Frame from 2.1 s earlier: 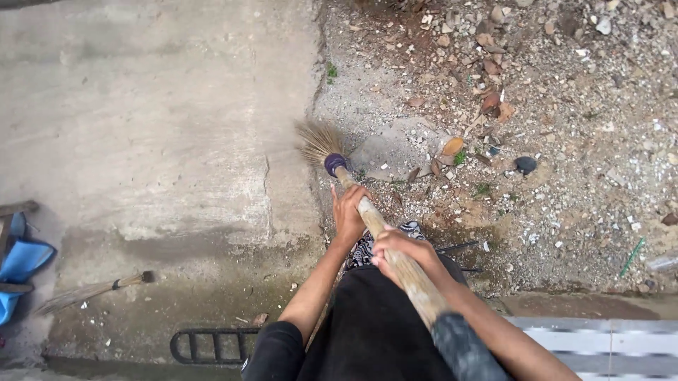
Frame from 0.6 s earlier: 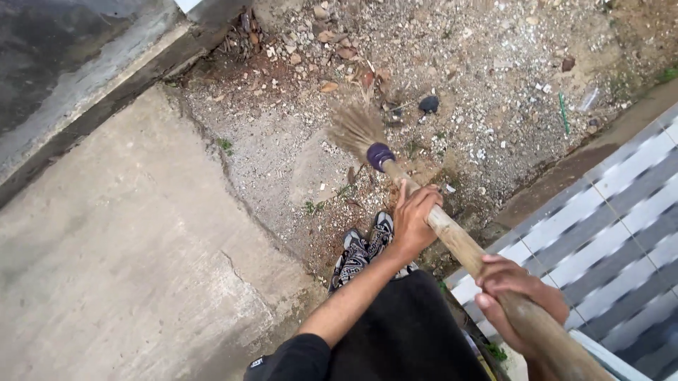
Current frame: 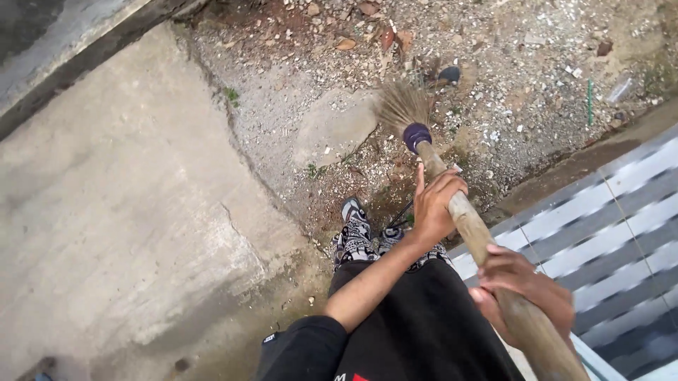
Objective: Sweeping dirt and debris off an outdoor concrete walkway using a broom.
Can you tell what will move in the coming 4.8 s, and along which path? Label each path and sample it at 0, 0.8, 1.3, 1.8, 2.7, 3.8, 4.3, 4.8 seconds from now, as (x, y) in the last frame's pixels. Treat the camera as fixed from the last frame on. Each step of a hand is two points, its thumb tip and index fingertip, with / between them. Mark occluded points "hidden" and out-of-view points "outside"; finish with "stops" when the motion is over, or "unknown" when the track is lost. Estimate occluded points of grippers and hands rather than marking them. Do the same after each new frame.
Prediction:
stick broom with wooden handle: (458, 204) (570, 210) (551, 196) (603, 126) (415, 35) outside outside outside
left hand: (463, 199)/(468, 193) (555, 206)/(564, 193) (517, 194)/(526, 177) (576, 131)/(587, 112) (401, 59)/(405, 49) outside outside outside
right hand: (470, 291)/(478, 282) (591, 271)/(589, 264) (607, 238)/(603, 234) (630, 177)/(648, 163) (454, 35)/(433, 28) outside outside outside

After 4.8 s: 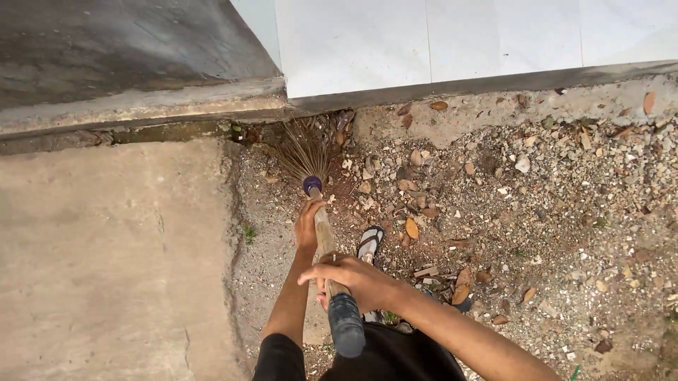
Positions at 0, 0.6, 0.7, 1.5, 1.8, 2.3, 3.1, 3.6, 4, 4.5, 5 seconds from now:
stick broom with wooden handle: (322, 224) (417, 247) (423, 242) (479, 215) (509, 269) (488, 246) (543, 355) (473, 373) outside (488, 348) outside
left hand: (320, 213)/(325, 200) (417, 242)/(418, 227) (420, 238)/(423, 222) (465, 207)/(477, 195) (477, 264)/(493, 255) (460, 231)/(476, 223) (509, 322)/(518, 317) (440, 326)/(453, 317) outside (465, 331)/(477, 306) outside
right hand: (325, 304)/(300, 282) outside outside (468, 286)/(468, 275) (500, 374)/(511, 379) (490, 313)/(502, 320) outside outside outside outside outside

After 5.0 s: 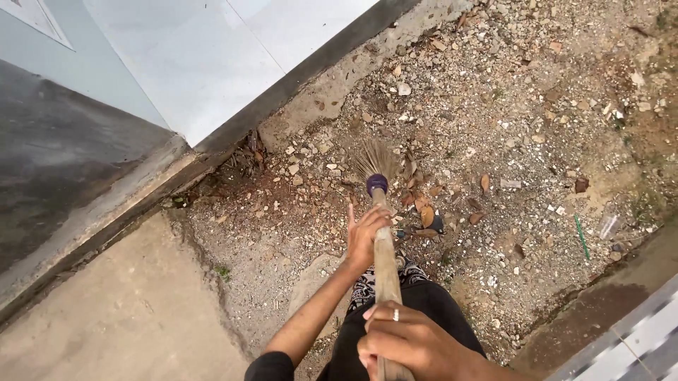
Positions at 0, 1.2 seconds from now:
stick broom with wooden handle: (383, 239) (377, 253)
left hand: (392, 232)/(395, 223) (379, 246)/(375, 236)
right hand: (362, 355)/(373, 363) (390, 313)/(389, 308)

